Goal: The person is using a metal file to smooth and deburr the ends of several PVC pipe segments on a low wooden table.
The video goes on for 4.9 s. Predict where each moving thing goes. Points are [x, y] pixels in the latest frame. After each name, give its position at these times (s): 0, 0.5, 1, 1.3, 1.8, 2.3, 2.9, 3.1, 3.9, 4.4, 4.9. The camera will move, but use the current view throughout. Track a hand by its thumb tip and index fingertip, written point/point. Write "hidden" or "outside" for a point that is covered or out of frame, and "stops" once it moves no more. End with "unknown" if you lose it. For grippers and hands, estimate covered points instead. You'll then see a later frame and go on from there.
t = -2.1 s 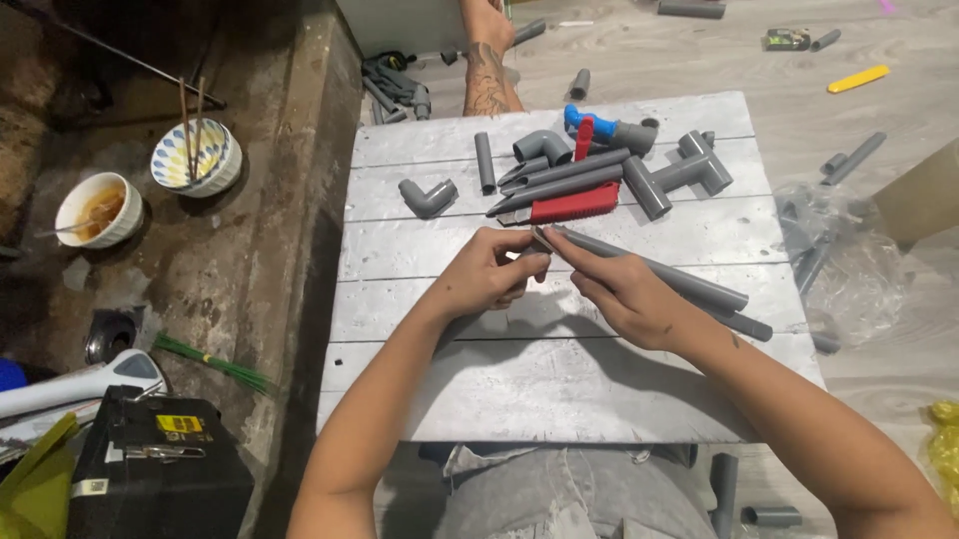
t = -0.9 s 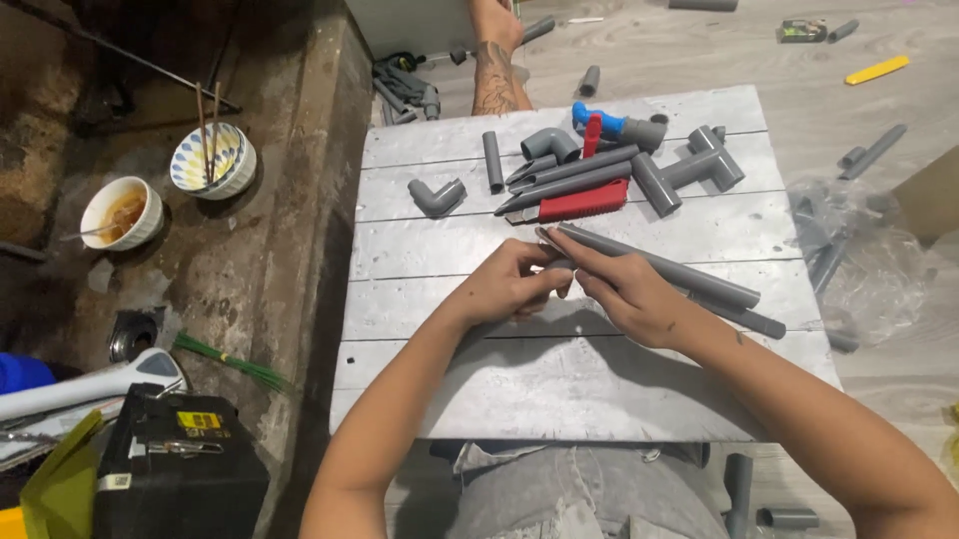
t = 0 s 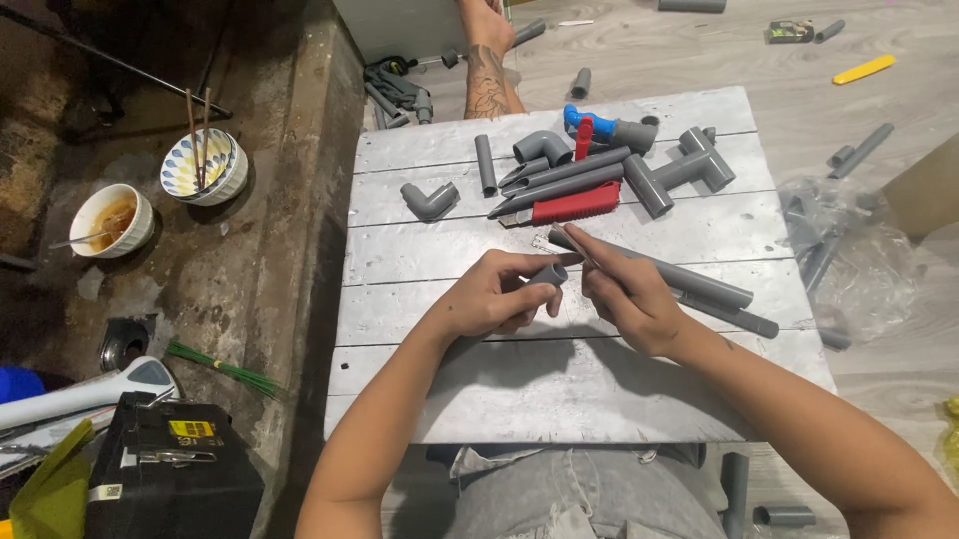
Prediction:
long grey PVC pipe: [530, 284] [525, 304] [519, 279] [524, 264] [483, 303] [489, 307] [489, 302] [492, 302] [533, 278] [524, 271] [515, 254]
flat metal file: [592, 269] [588, 273] [583, 272] [577, 271] stops
left hand: [549, 290]/[574, 264] [548, 315]/[576, 272] [550, 275]/[553, 243] [548, 256]/[545, 225] [554, 282]/[551, 267] [553, 272]/[554, 253] [551, 267]/[547, 256] [556, 265]/[552, 252] [557, 272]/[553, 263] [550, 264]/[548, 258] [548, 264]/[552, 251]
right hand: [595, 272]/[564, 224] [590, 281]/[558, 232] [584, 282]/[558, 230] [577, 278]/[553, 224] [571, 276]/[549, 221] [579, 273]/[552, 224] stops

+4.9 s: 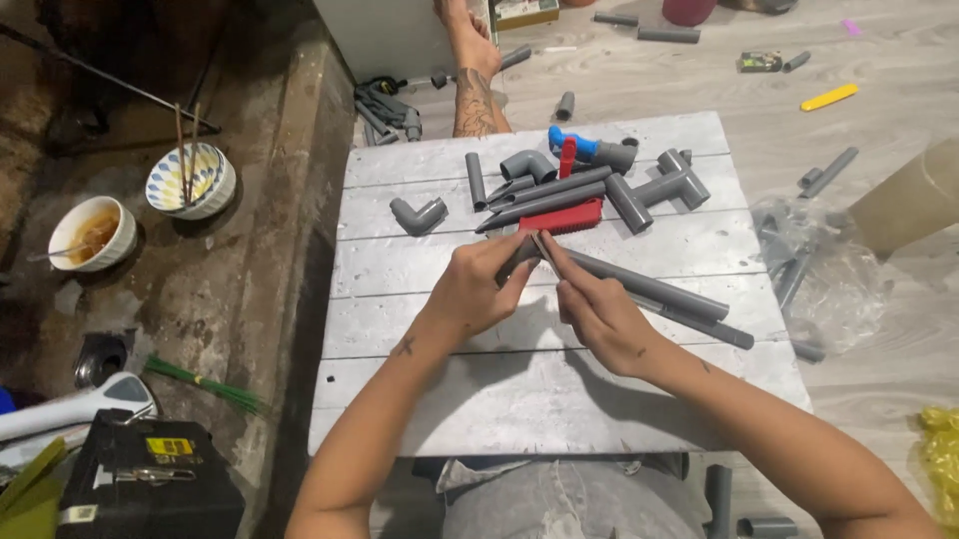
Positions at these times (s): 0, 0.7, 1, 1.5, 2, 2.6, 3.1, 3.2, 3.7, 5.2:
long grey PVC pipe: [509, 265] [530, 288] [535, 299] [518, 284] [506, 280] [471, 327] [470, 329] [470, 329] [509, 275] [530, 284]
flat metal file: [563, 280] [570, 279] [571, 275] [568, 275] [574, 279] [581, 271] [577, 275] [577, 274] [567, 279] [566, 272]
left hand: [542, 275]/[546, 263] [555, 288]/[550, 279] [553, 287]/[550, 283] [547, 280]/[548, 268] [521, 286]/[549, 268] [521, 261]/[533, 237] [521, 257]/[526, 238] [520, 257]/[523, 236] [535, 264]/[530, 246] [549, 281]/[548, 270]
right hand: [568, 280]/[542, 233] [572, 271]/[542, 229] [568, 270]/[540, 229] [573, 270]/[537, 232] [575, 278]/[550, 227] [582, 269]/[559, 220] [575, 275]/[550, 230] [577, 273]/[553, 225] [565, 280]/[541, 233] [573, 276]/[544, 229]

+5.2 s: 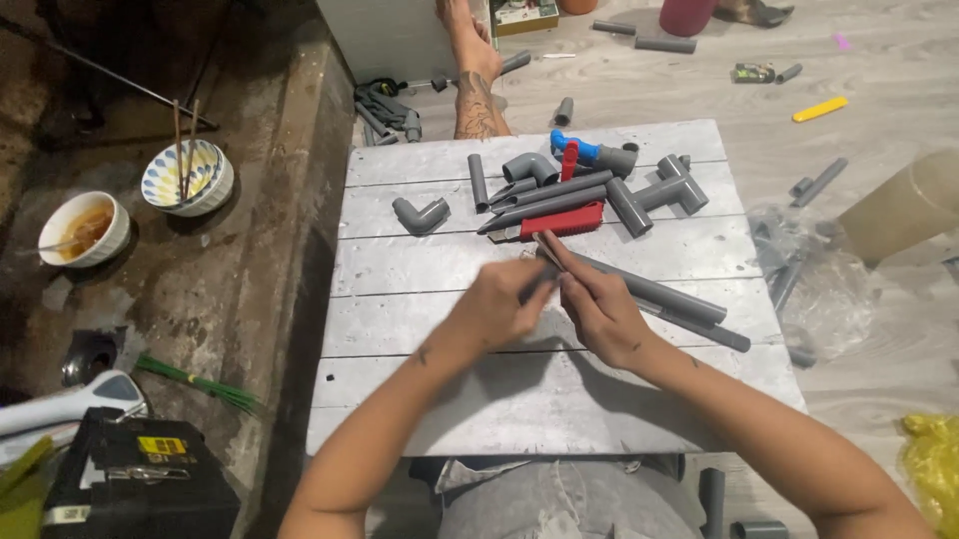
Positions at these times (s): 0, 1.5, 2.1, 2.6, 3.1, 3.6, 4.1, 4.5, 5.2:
long grey PVC pipe: [529, 287] [510, 274] [515, 268] [521, 276] [535, 279] [523, 264] [506, 265] [507, 271] [486, 286]
left hand: [548, 285]/[547, 274] [547, 282]/[544, 260] [546, 272]/[541, 258] [543, 286]/[549, 268] [545, 276]/[549, 262] [539, 267]/[543, 254] [531, 256]/[529, 239] [531, 270]/[539, 261] [515, 289]/[527, 269]
right hand: [571, 280]/[543, 233] [540, 302]/[541, 228] [537, 297]/[540, 224] [532, 296]/[537, 220] [540, 297]/[547, 223] [541, 294]/[544, 225] [582, 285]/[532, 241] [596, 281]/[538, 243] [591, 286]/[540, 242]

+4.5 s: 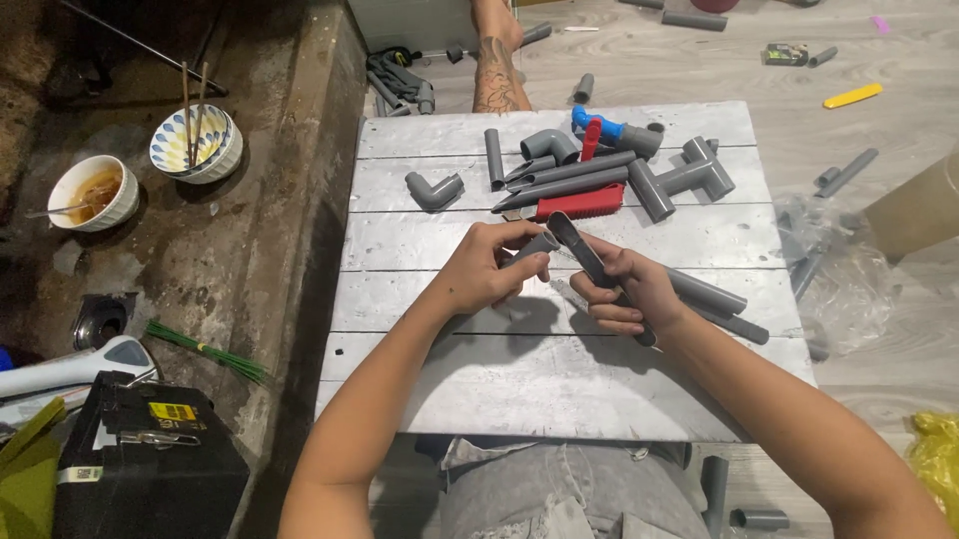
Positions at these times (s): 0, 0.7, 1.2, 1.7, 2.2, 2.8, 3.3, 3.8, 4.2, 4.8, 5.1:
long grey PVC pipe: [520, 256] [499, 272] [493, 256] [474, 296] [500, 256] [474, 276] [469, 279] [464, 274] [481, 288] [523, 265] [527, 272]
flat metal file: [596, 271] [597, 273] [592, 266] [588, 270] [589, 261] [574, 267] stops
left hand: [545, 256]/[553, 247] [530, 275]/[542, 255] [521, 239]/[533, 206] [518, 238]/[530, 215] [528, 248]/[536, 222] [546, 257]/[547, 235] [546, 253]/[546, 232] [542, 252]/[544, 235] [547, 255]/[546, 249] [554, 258]/[544, 265] [550, 259]/[537, 272]
right hand: [612, 269]/[552, 227] [607, 274]/[555, 226] [597, 270]/[558, 220] [594, 273]/[555, 226] [592, 270]/[564, 214] [578, 276]/[557, 217] [574, 278]/[556, 222] stops

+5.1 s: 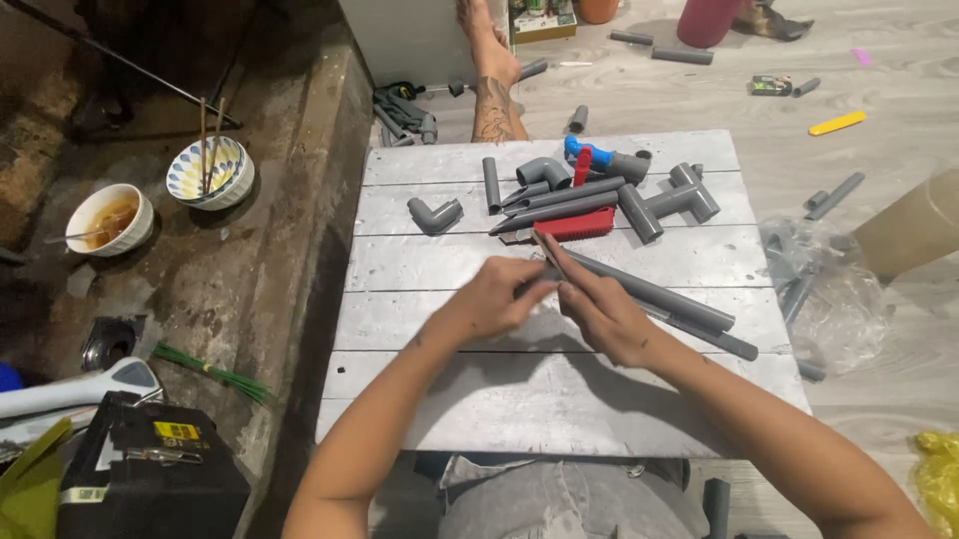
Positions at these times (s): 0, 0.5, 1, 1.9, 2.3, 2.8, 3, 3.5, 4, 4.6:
long grey PVC pipe: [526, 286] [508, 270] [505, 267] [491, 329] [487, 332] [484, 332] [484, 331] [479, 320] [491, 337] [494, 324]
flat metal file: [565, 279] [562, 282] [563, 281] [585, 274] [570, 276] [574, 276] [576, 277] [576, 271] stops
left hand: [547, 274]/[535, 286] [544, 267]/[531, 280] [541, 270]/[536, 284] [543, 261]/[561, 279] [542, 256]/[545, 288] [552, 257]/[541, 297] [542, 249]/[532, 289] [547, 253]/[541, 282] [552, 261]/[546, 294] [550, 253]/[540, 287]
right hand: [565, 290]/[541, 236] [566, 288]/[539, 235] [570, 290]/[540, 237] [589, 278]/[562, 229] [583, 278]/[547, 242] [581, 277]/[545, 242] stops

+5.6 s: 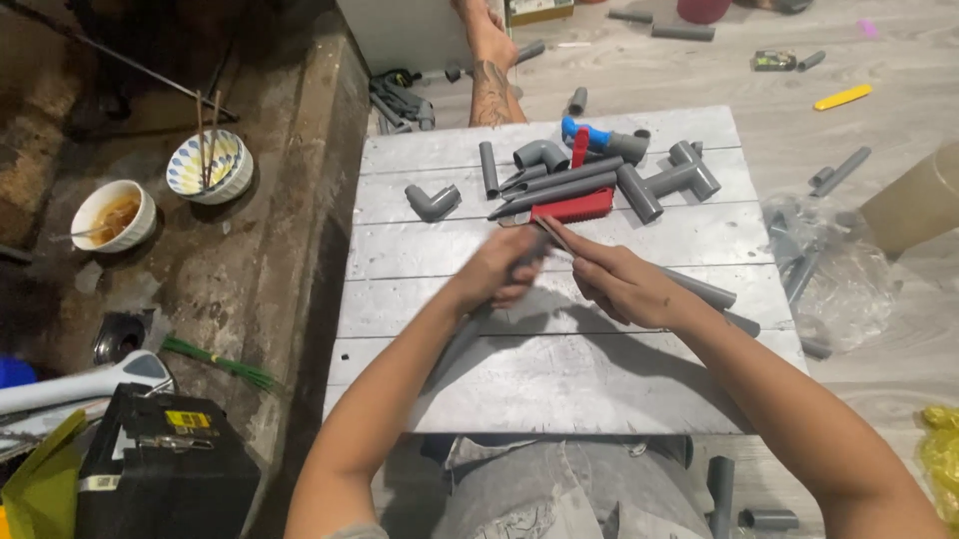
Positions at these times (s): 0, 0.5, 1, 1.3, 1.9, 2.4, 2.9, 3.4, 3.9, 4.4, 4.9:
long grey PVC pipe: [479, 314] [496, 321] [486, 316] [491, 323] [496, 321] [500, 333] [489, 321] stops
flat metal file: [575, 256] [576, 255] [582, 264] [580, 257] [582, 259] [578, 262] [579, 263] [600, 246] [602, 253] [601, 258] [593, 259]
left hand: [546, 244]/[548, 271] [556, 246]/[553, 274] [545, 239]/[545, 271] [557, 254]/[558, 286] [568, 257]/[561, 284] [564, 253]/[553, 286] [545, 248]/[554, 272] [541, 242]/[569, 241] [536, 245]/[560, 245] [535, 241]/[557, 237] [544, 261]/[571, 249]
right hand: [583, 259]/[546, 228] [585, 258]/[548, 227] [583, 259]/[547, 228] [582, 256]/[544, 231] [585, 255]/[546, 233] [584, 257]/[545, 231] [586, 256]/[545, 231] [606, 226]/[571, 218] [599, 225]/[583, 255] [595, 231]/[579, 257] [588, 246]/[570, 256]

